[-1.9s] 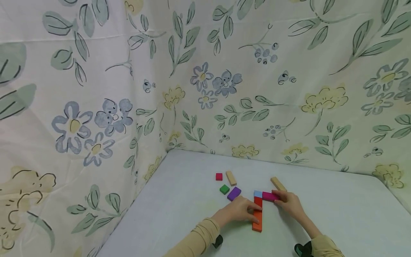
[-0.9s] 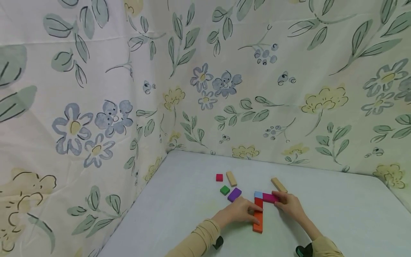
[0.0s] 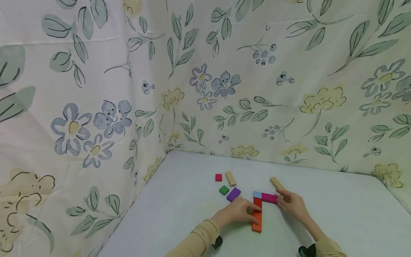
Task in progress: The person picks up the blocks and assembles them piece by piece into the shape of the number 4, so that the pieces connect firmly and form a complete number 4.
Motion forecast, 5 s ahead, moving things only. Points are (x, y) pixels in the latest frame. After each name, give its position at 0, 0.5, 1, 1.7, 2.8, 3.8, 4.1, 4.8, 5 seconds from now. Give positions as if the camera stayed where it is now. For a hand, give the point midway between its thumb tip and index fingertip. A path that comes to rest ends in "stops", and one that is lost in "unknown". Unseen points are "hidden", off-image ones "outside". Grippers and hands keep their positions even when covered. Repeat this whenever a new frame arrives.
natural wooden rectangular block: (277, 185) (277, 185) (276, 184) (275, 184) (279, 187) (284, 180) (281, 178) (273, 173) (270, 172)
right hand: (278, 197) (288, 195) (284, 194) (280, 188) (281, 188) (286, 182) (282, 179) (275, 174) (272, 173)

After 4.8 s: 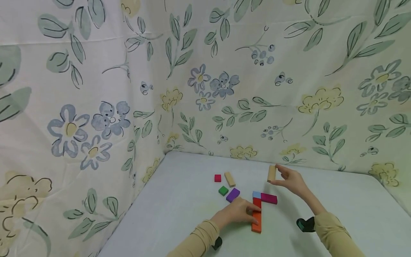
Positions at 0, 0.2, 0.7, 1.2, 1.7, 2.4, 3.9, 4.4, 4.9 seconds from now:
natural wooden rectangular block: (272, 173) (269, 173) (263, 172) (260, 174) (259, 179) (259, 182) (257, 183) stops
right hand: (274, 174) (271, 173) (265, 173) (261, 176) (260, 180) (260, 183) (258, 185) stops

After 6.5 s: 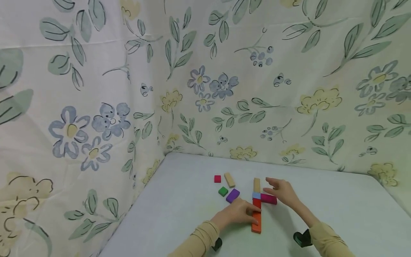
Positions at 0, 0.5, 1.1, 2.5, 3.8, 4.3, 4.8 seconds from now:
left hand: (261, 219) (260, 219) (260, 219) (260, 219) (259, 220) (257, 216) (250, 208)
right hand: (265, 185) (262, 191) (260, 196) (258, 202) stops

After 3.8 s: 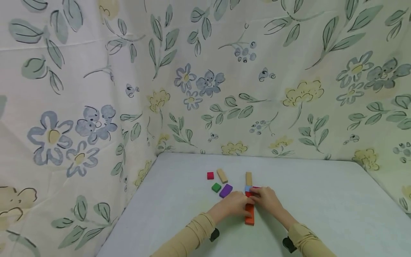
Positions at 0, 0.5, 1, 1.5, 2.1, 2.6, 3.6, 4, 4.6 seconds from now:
left hand: (252, 213) (250, 209) (243, 201) (234, 196) (226, 195) (226, 195) (226, 194) (225, 194) (227, 189)

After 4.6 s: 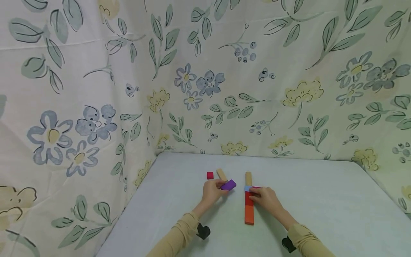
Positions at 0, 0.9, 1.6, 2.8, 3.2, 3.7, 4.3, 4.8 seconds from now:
purple rectangular block: (228, 186) (231, 180) (234, 183) (237, 188) stops
left hand: (227, 188) (230, 181) (232, 184) (235, 188) stops

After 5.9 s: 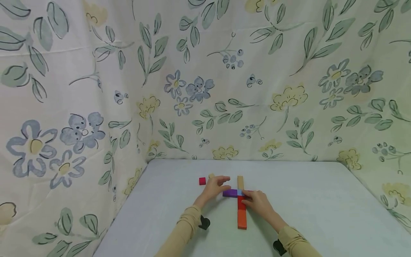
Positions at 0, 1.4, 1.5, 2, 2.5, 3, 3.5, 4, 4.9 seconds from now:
left hand: (230, 183) (209, 176) (209, 177) (207, 188) (208, 192) (208, 193) (209, 193) (210, 193) (217, 191)

